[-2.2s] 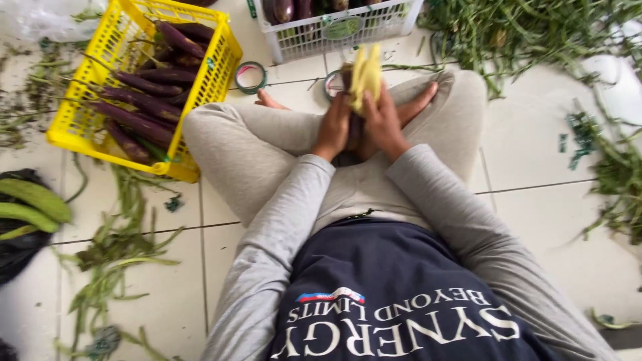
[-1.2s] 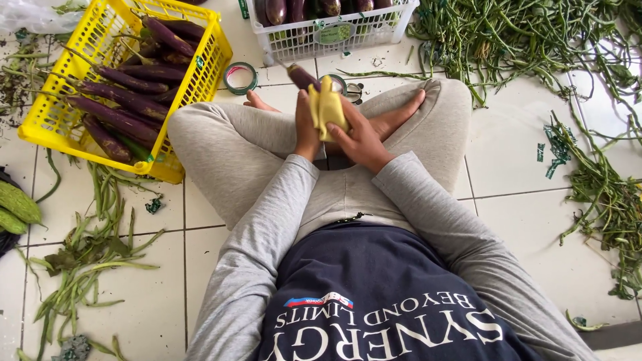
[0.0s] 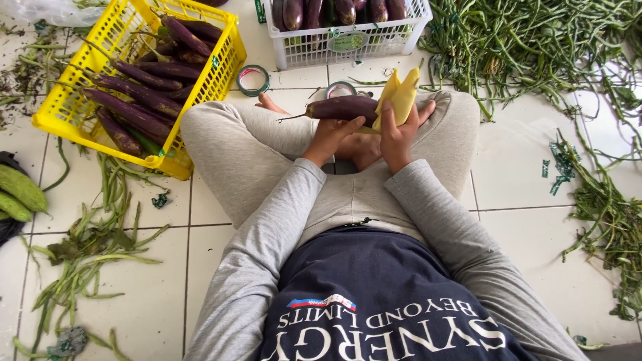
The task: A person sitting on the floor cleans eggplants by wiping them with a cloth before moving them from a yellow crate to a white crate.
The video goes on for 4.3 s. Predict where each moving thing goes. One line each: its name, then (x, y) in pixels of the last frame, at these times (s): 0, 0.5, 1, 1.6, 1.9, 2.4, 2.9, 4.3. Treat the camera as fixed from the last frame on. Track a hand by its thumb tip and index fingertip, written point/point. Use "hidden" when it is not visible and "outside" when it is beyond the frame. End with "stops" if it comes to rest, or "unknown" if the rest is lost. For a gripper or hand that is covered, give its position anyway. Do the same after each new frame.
purple eggplant: (344, 108) (338, 101) (352, 109) (362, 112) (330, 93) (364, 110) (354, 110) (335, 94)
yellow cloth: (396, 99) (378, 110) (389, 99) (387, 96) (354, 118) (391, 97) (372, 103) (348, 122)
left hand: (364, 123)/(357, 111) (355, 111)/(351, 109) (374, 129)/(362, 114) (368, 121)/(366, 121) (329, 97)/(341, 101) (372, 126)/(365, 119) (358, 116)/(355, 101) (327, 99)/(330, 86)
right hand: (384, 102)/(393, 99) (364, 113)/(377, 104) (393, 92)/(384, 107) (383, 96)/(387, 92) (347, 123)/(356, 111) (377, 96)/(384, 95) (363, 109)/(372, 100) (340, 138)/(354, 110)

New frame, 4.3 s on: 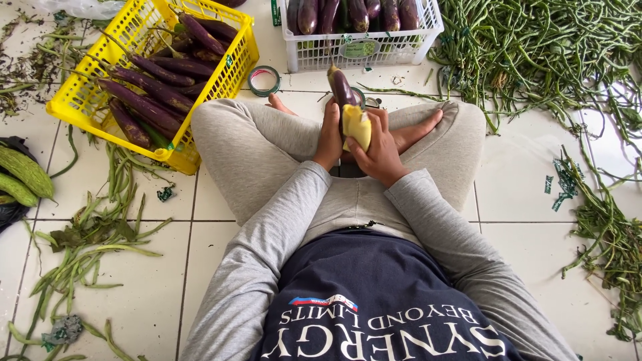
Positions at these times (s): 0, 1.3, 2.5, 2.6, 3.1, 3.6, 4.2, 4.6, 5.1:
purple eggplant: (344, 98) (345, 110) (363, 106) (360, 104) (366, 123) (356, 115) (367, 98) (369, 81) (360, 64)
yellow cloth: (356, 126) (387, 113) (398, 110) (395, 110) (388, 100) (378, 111) (389, 79) (390, 59) (378, 64)
left hand: (337, 102)/(340, 90) (363, 112)/(348, 108) (373, 123)/(364, 104) (369, 120)/(359, 101) (372, 123)/(368, 118) (343, 109)/(353, 120) (359, 98)/(366, 98) (368, 84)/(367, 83) (360, 66)/(357, 69)
right hand: (347, 141)/(362, 114) (381, 110)/(381, 106) (388, 108)/(389, 112) (387, 109)/(388, 111) (380, 118)/(377, 103) (368, 124)/(362, 132) (381, 82)/(370, 95) (382, 63)/(377, 84) (369, 58)/(367, 81)

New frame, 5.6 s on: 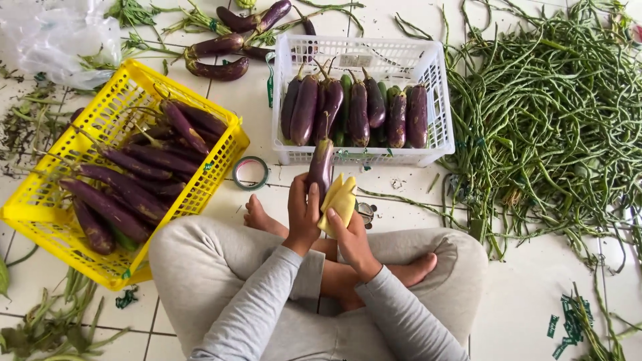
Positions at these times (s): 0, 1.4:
purple eggplant: (320, 176) (335, 189)
yellow cloth: (339, 203) (369, 186)
left hand: (313, 185)/(317, 176) (358, 206)/(343, 183)
right hand: (328, 210)/(327, 216) (360, 183)/(353, 191)

